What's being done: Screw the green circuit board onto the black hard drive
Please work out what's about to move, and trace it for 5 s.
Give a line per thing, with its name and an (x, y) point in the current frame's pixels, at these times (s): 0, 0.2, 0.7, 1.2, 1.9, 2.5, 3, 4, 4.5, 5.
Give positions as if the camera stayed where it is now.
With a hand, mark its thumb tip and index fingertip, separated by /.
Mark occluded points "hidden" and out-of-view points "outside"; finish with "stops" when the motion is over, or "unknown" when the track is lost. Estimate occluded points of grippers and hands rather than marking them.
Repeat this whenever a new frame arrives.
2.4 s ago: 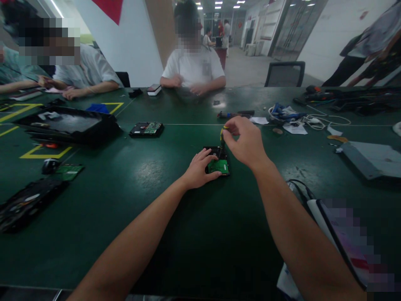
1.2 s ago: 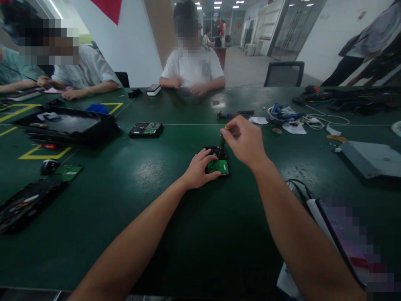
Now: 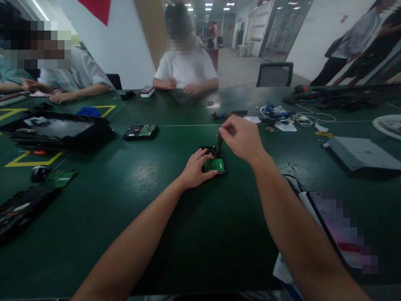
right hand: (221, 129)/(223, 131) (220, 129)/(222, 131) (220, 131)/(221, 131) (226, 132)/(228, 132) (224, 132)/(225, 131) (223, 133)/(225, 131) (217, 132)/(220, 135) (221, 131)/(217, 135) (219, 132)/(221, 137) (216, 131)/(217, 135)

